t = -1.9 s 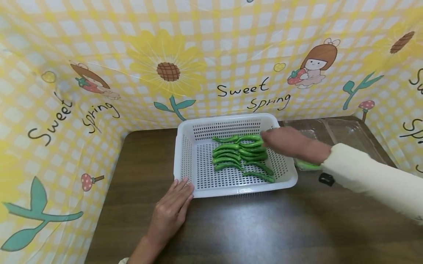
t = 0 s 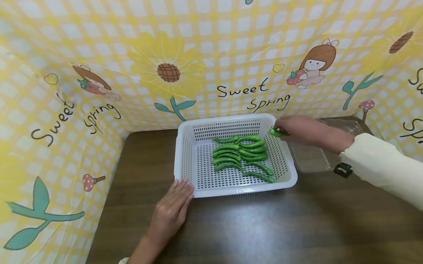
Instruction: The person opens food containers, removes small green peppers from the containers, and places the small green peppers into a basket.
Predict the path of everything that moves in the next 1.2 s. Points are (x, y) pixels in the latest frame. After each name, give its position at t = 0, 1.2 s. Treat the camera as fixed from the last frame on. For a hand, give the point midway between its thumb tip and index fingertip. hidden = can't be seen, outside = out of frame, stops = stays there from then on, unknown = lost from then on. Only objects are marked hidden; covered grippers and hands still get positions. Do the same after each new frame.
small green pepper: (278, 133) (224, 178)
right hand: (269, 137) (220, 176)

